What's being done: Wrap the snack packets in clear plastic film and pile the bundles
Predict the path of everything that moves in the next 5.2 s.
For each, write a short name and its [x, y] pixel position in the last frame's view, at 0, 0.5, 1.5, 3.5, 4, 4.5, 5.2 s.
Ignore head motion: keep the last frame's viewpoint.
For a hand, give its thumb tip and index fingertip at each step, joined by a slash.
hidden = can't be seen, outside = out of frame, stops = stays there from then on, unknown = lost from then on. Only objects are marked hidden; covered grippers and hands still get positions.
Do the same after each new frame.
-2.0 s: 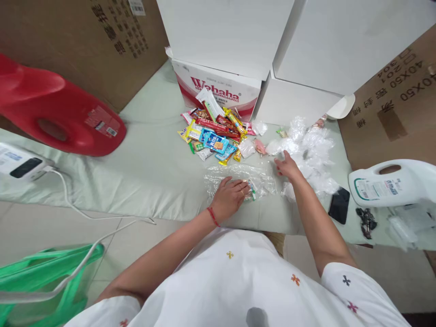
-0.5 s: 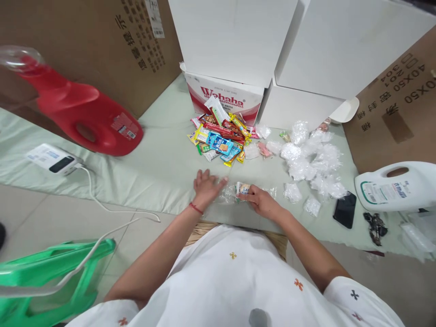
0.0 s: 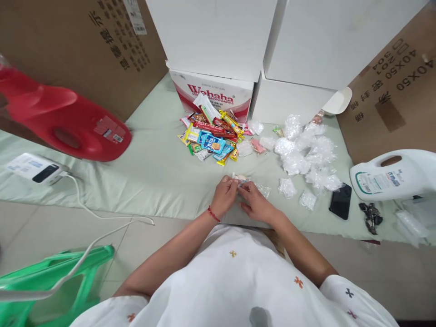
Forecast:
small snack packets in clear film: [243, 184] [249, 192] [243, 181] hidden [331, 134] [328, 120] [328, 120]
left hand: [237, 180]/[242, 187] [240, 189]/[247, 184] [243, 181]/[236, 180] [227, 201]/[232, 201] unknown
right hand: [240, 205]/[233, 195] [259, 197]/[260, 189] [258, 174]/[255, 173] unknown

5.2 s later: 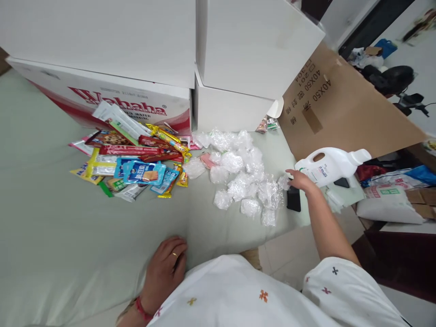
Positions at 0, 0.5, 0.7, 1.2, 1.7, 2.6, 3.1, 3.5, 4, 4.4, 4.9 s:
clear plastic film sheet: [285, 182] [234, 207] [210, 227] [217, 223] [208, 219] [212, 224] [200, 226] [197, 231] [182, 240] [188, 236] [192, 229]
left hand: [183, 252]/[189, 249] [191, 235]/[200, 230] [205, 229]/[205, 226] [204, 227]/[204, 232] [192, 218]/[184, 225] [191, 238]/[189, 239] [171, 240]/[167, 242] [147, 244]/[134, 250] [209, 235]/[211, 246] [215, 247]/[203, 264] [136, 276]/[137, 274]
right hand: [287, 179]/[285, 173] [237, 206]/[236, 204] [208, 228]/[211, 226] [221, 222]/[224, 216] [232, 223]/[233, 214] [238, 205]/[240, 208] [230, 214]/[233, 214] [236, 220]/[236, 213] [225, 260]/[212, 269] [220, 235]/[222, 207] [222, 210]/[224, 209]

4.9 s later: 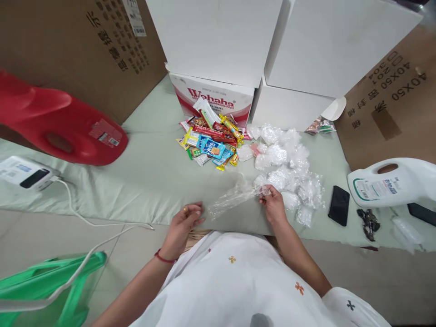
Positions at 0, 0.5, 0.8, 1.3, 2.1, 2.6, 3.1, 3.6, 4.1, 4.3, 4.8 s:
clear plastic film sheet: [234, 197] [238, 190] [235, 194] [218, 200] [230, 197] [229, 195] [223, 196] [226, 198] [223, 202] [228, 199] [218, 196]
left hand: [201, 207]/[198, 209] [220, 182]/[222, 187] [220, 184]/[219, 194] [195, 188]/[197, 199] [221, 200]/[226, 193] [211, 185]/[213, 173] [210, 183]/[212, 171] [210, 187]/[213, 181] [217, 201]/[221, 189] [216, 194]/[220, 185] [195, 182]/[198, 175]
right hand: [261, 187]/[262, 189] [265, 194]/[265, 197] [250, 197]/[258, 179] [238, 187]/[242, 174] [248, 175]/[250, 179] [271, 196]/[272, 196] [237, 220]/[233, 223] [252, 208]/[254, 217] [260, 205]/[260, 209] [259, 193]/[258, 191] [273, 226]/[267, 224]

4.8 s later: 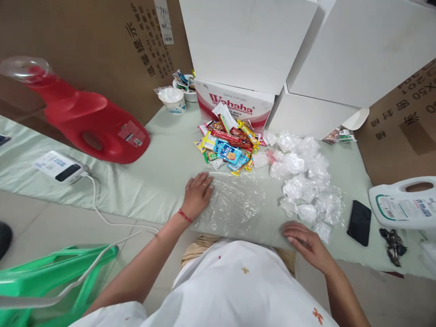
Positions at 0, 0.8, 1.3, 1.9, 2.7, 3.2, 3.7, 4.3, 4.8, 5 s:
bunch of yellow and red snack bars: [244, 134] [244, 134] [264, 147] [254, 129] [252, 152] [231, 203] [240, 206] [236, 205] [236, 200] [236, 200]
left hand: [210, 186]/[213, 179] [218, 205]/[222, 190] [217, 205]/[221, 191] [216, 204]/[221, 191] [217, 205]/[221, 192] [215, 209]/[214, 187] [235, 214]/[238, 194] [229, 197]/[233, 193] [202, 244]/[215, 238] [210, 237]/[216, 235]
right hand: [289, 239]/[282, 236] [276, 149]/[276, 141] [263, 143]/[268, 144] [249, 135]/[252, 127] [250, 165]/[248, 155] [241, 210]/[233, 189] [266, 245]/[257, 235] [245, 213]/[243, 208] [273, 237]/[264, 228] [269, 234]/[265, 234]

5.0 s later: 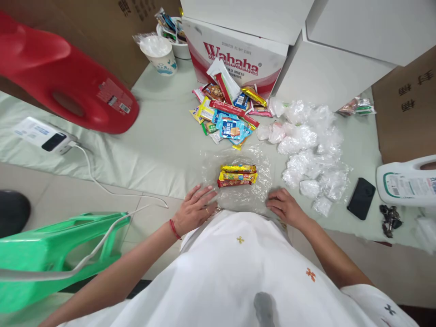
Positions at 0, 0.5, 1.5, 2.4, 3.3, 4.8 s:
clear plastic film sheet: [237, 182] [235, 165] [234, 167] [232, 175] [247, 178] [244, 173]
left hand: [211, 209]/[217, 207] [206, 165]/[203, 165] [236, 174]/[243, 171] unknown
right hand: [270, 208]/[266, 207] [268, 158]/[267, 160] [246, 149]/[246, 143] [245, 186]/[230, 180] [279, 182]/[266, 173] [248, 180]/[244, 162]

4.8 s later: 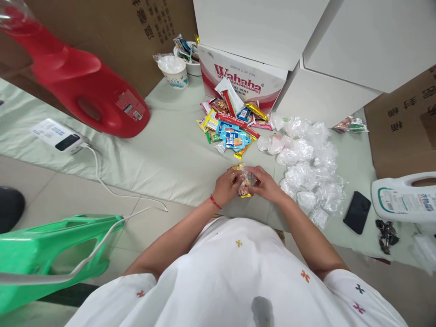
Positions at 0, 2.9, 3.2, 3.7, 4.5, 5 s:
clear plastic film sheet: [244, 181] [347, 124] stops
bunch of yellow and red snack bars: [243, 181] [347, 124] stops
folded clear plastic film: hidden [322, 154] [319, 158] [299, 153] [256, 179] [257, 185]
left hand: [241, 178]/[244, 175] [232, 191]/[237, 190] [233, 191]/[238, 191] [246, 180]/[245, 181] [247, 174]/[241, 183] [254, 180]/[248, 187]
right hand: [247, 187]/[245, 170] [330, 136]/[330, 133] [326, 152]/[322, 149] [300, 153]/[301, 156] [269, 172]/[270, 175] [271, 172]/[271, 173]

